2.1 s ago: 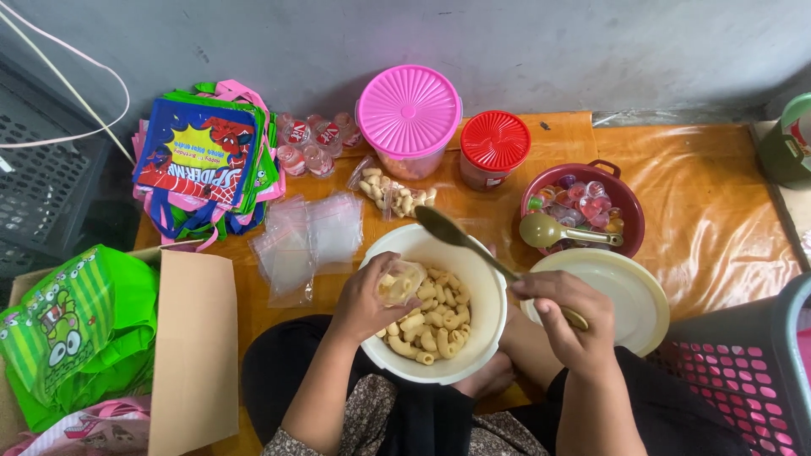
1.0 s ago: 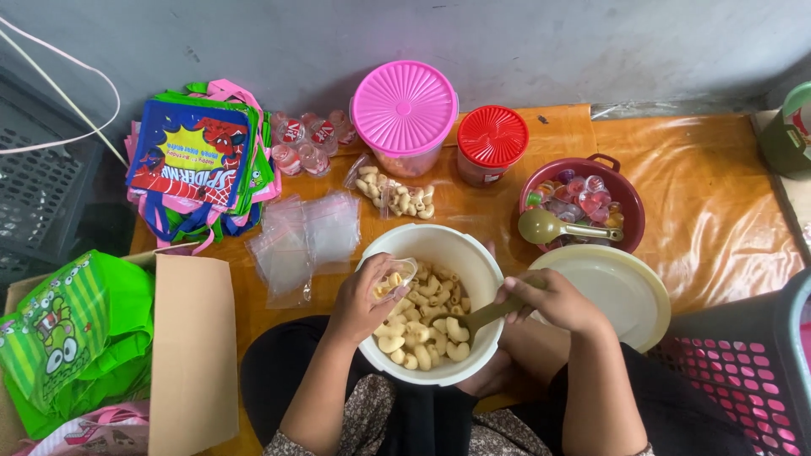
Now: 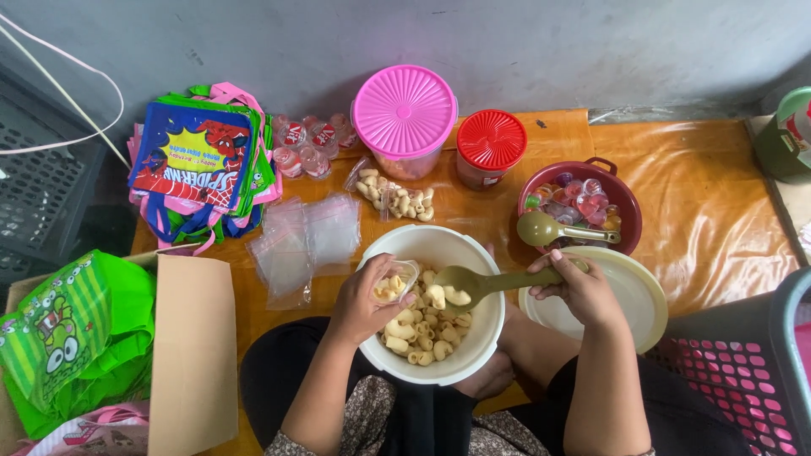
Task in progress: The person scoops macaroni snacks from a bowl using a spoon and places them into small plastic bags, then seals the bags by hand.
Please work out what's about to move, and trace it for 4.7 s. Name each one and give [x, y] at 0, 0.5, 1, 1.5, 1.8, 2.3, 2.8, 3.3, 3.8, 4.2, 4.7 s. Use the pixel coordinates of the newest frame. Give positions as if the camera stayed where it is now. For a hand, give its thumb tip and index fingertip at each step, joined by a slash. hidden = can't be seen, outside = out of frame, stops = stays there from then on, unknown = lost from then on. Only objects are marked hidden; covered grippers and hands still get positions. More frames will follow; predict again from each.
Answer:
olive green long-handled spoon: [501, 282] [492, 267] [450, 266] [481, 288] [499, 301] [501, 286] [489, 270] [448, 267] [474, 288] [493, 304] [499, 291]
left hand: [413, 297]/[394, 256] [419, 305]/[396, 259] [400, 287]/[401, 262] [389, 273]/[401, 258] [393, 279]/[401, 268] [411, 304]/[389, 258] stops
right hand: [555, 252]/[534, 268] [568, 278]/[535, 279] [454, 289]/[452, 281] [447, 307]/[466, 324] [516, 270]/[506, 289] [550, 254]/[530, 268] [558, 286]/[531, 287] [451, 289]/[451, 284] [441, 306]/[456, 320] [526, 270]/[515, 291] [551, 258]/[533, 275]

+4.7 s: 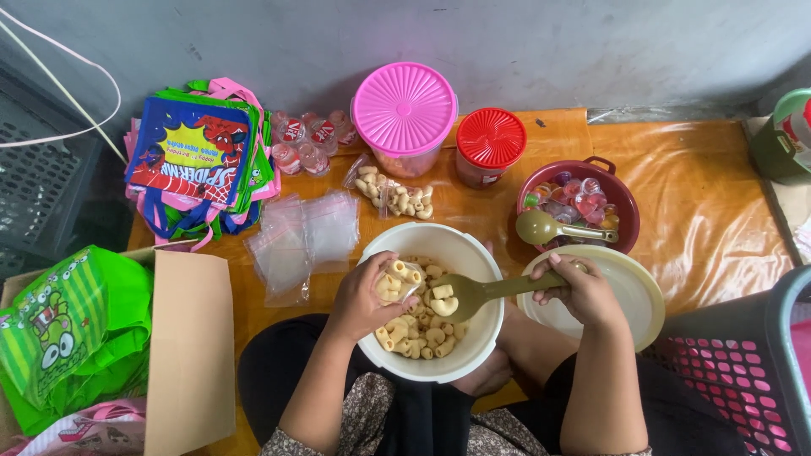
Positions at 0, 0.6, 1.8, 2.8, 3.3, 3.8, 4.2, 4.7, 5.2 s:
olive green long-handled spoon: [499, 289] [504, 267] [504, 270] [499, 279] [500, 273] [493, 275] [487, 258] [481, 296] [476, 324]
left hand: [415, 304]/[396, 257] [415, 305]/[396, 256] [416, 305]/[398, 256] [417, 305]/[399, 257] [417, 306]/[400, 258] [419, 304]/[398, 256] [416, 301]/[400, 261] [406, 288]/[400, 283] [400, 288]/[400, 278]
right hand: [551, 256]/[533, 273] [565, 247]/[543, 262] [566, 246]/[545, 261] [551, 249]/[533, 266] [560, 247]/[540, 262] [560, 281]/[534, 289] [525, 291]/[509, 289] [435, 297]/[447, 306] [489, 298]/[482, 311]

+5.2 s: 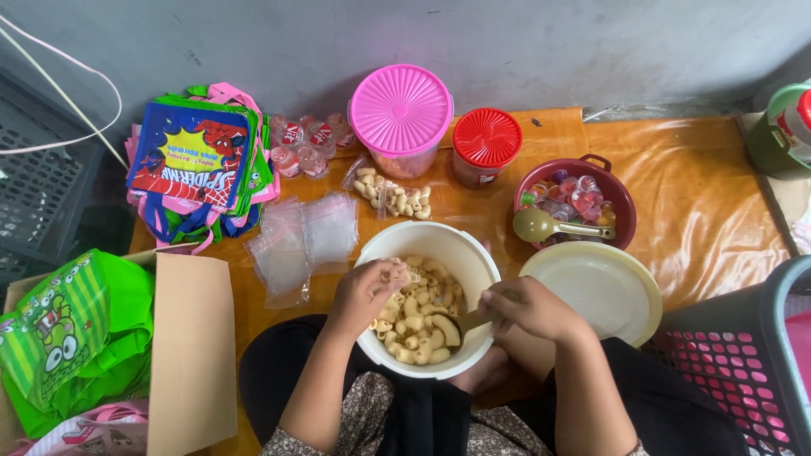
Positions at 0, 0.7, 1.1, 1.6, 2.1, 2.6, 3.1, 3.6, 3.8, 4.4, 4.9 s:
olive green long-handled spoon: [473, 320] [494, 278] [495, 258] [472, 259] [478, 286] [482, 305] [493, 277] [496, 263] [480, 263] [439, 272] [455, 324]
small clear zip bag of macaroni: [393, 289] [389, 282] [391, 279] [390, 277] [386, 289] [380, 287] [380, 276] [388, 277] [389, 278] [393, 294] [391, 286]
left hand: [398, 287]/[397, 276] [401, 281]/[397, 264] [411, 301]/[393, 255] [410, 294]/[397, 257] [399, 280]/[388, 272] [401, 281]/[380, 286] [400, 285]/[375, 259] [401, 292]/[379, 249] [402, 297]/[385, 251] [396, 275]/[391, 252] [402, 283]/[392, 259]
right hand: [485, 295]/[479, 308] [550, 254]/[530, 268] [567, 256]/[539, 264] [493, 289]/[483, 285] [430, 299]/[445, 315] [509, 271]/[497, 292] [547, 251]/[526, 267] [562, 245]/[538, 257] [544, 270]/[516, 274] [441, 299]/[439, 293] [467, 293]/[463, 313]

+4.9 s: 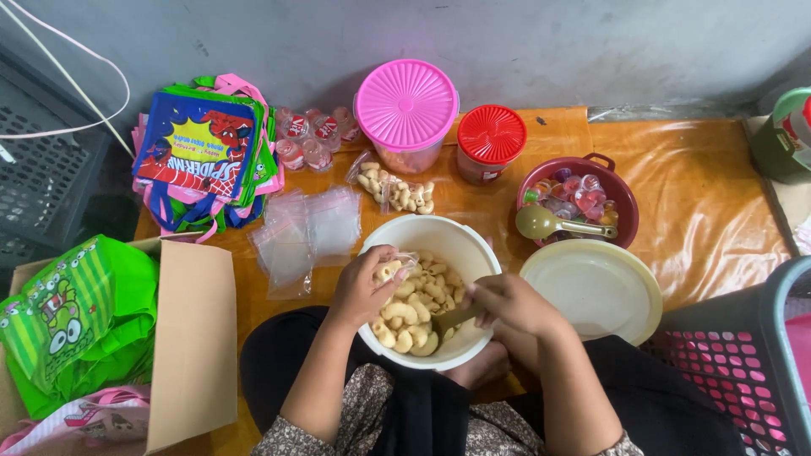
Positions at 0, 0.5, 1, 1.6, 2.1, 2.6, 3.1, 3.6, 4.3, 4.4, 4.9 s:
olive green long-handled spoon: [456, 317] [493, 278] [498, 269] [472, 264] [437, 276] [441, 292] [446, 314] stops
small clear zip bag of macaroni: [394, 277] [394, 274] [397, 274] [395, 271] [395, 273] [431, 266] [459, 268] [451, 281] [440, 294] [438, 295] [429, 297]
left hand: [405, 275]/[396, 251] [410, 286]/[391, 248] [412, 288]/[394, 249] [412, 290]/[387, 242] [399, 264]/[401, 252] [428, 325]/[428, 229] [459, 313]/[454, 267] [459, 311]/[446, 267] [456, 305]/[451, 274] [454, 299]/[447, 273] [436, 292]/[431, 278]
right hand: [470, 286]/[464, 306] [544, 250]/[524, 266] [558, 243]/[536, 259] [515, 297]/[496, 292] [432, 326]/[436, 310] [418, 297]/[438, 239] [474, 284]/[488, 220] [458, 291]/[452, 245] [452, 283]/[444, 282] [453, 283]/[446, 274] [452, 288]/[448, 265]

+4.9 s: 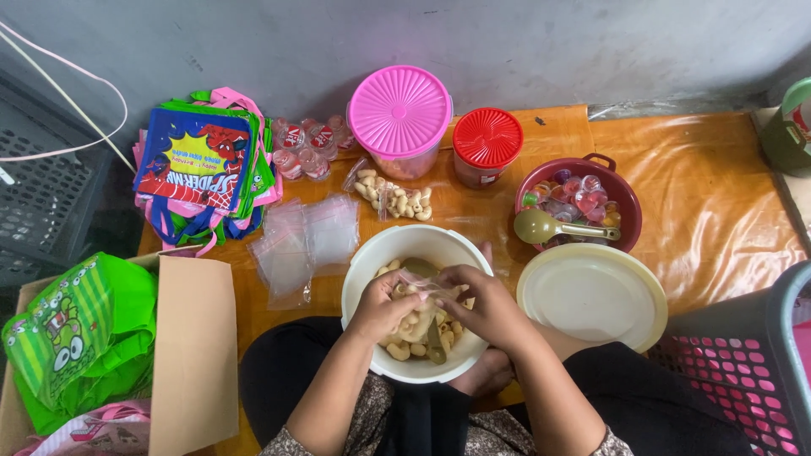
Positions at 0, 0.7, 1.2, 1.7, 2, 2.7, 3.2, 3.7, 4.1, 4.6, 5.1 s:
small clear zip bag of macaroni: [419, 310] [422, 300] [420, 299] [423, 303] [422, 303] [424, 304] [424, 305] [416, 297] [411, 292] [433, 302] [384, 189]
left hand: [427, 304]/[422, 290] [419, 278]/[424, 270] [414, 281]/[417, 276] [421, 285]/[421, 280] [422, 286]/[423, 282] [425, 283]/[427, 282] [425, 286]/[428, 286] [408, 276]/[413, 279] [386, 264]/[389, 268] [434, 312]/[408, 254] [348, 165]/[336, 180]
right hand: [440, 302]/[437, 278] [448, 289]/[449, 284] [443, 294]/[444, 284] [437, 293]/[438, 285] [432, 295]/[432, 283] [433, 288]/[433, 284] [434, 289]/[435, 288] [432, 290]/[436, 287] [442, 285]/[446, 283] [461, 262]/[462, 270] [455, 263]/[456, 254]

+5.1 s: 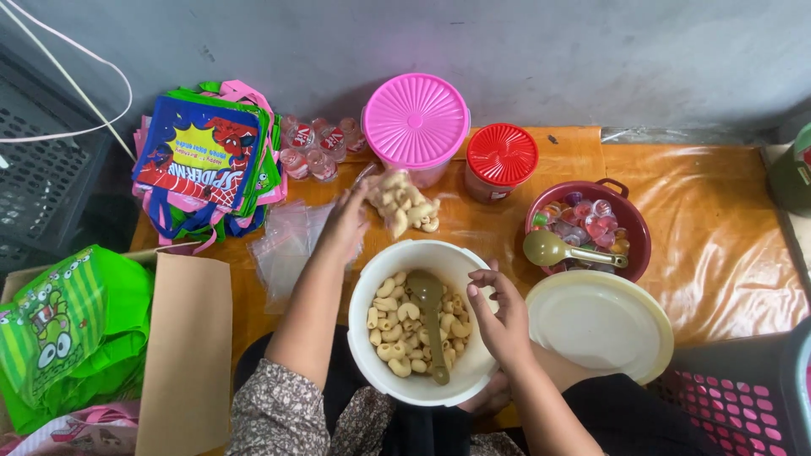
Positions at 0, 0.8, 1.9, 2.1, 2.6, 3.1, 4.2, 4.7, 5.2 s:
small clear zip bag of macaroni: [395, 200] [397, 219] stops
small empty clear zip bag: hidden [281, 264] [426, 330] [436, 308] [443, 344] [419, 337] [438, 324] [437, 347] [399, 279]
left hand: [365, 177]/[349, 189] [286, 278]/[284, 277] [407, 376]/[416, 301] [433, 316]/[430, 294] [443, 310]/[443, 304] [430, 309]/[430, 274] [440, 328]/[457, 306] [443, 381]/[459, 294] [424, 297]/[394, 251]
right hand: [470, 287]/[471, 278] [454, 294]/[460, 283] [455, 309]/[465, 291] [455, 313]/[458, 295] [460, 317]/[471, 318] [458, 327]/[458, 329] [446, 340]/[445, 337] [437, 374]/[431, 373] [457, 341]/[449, 328]

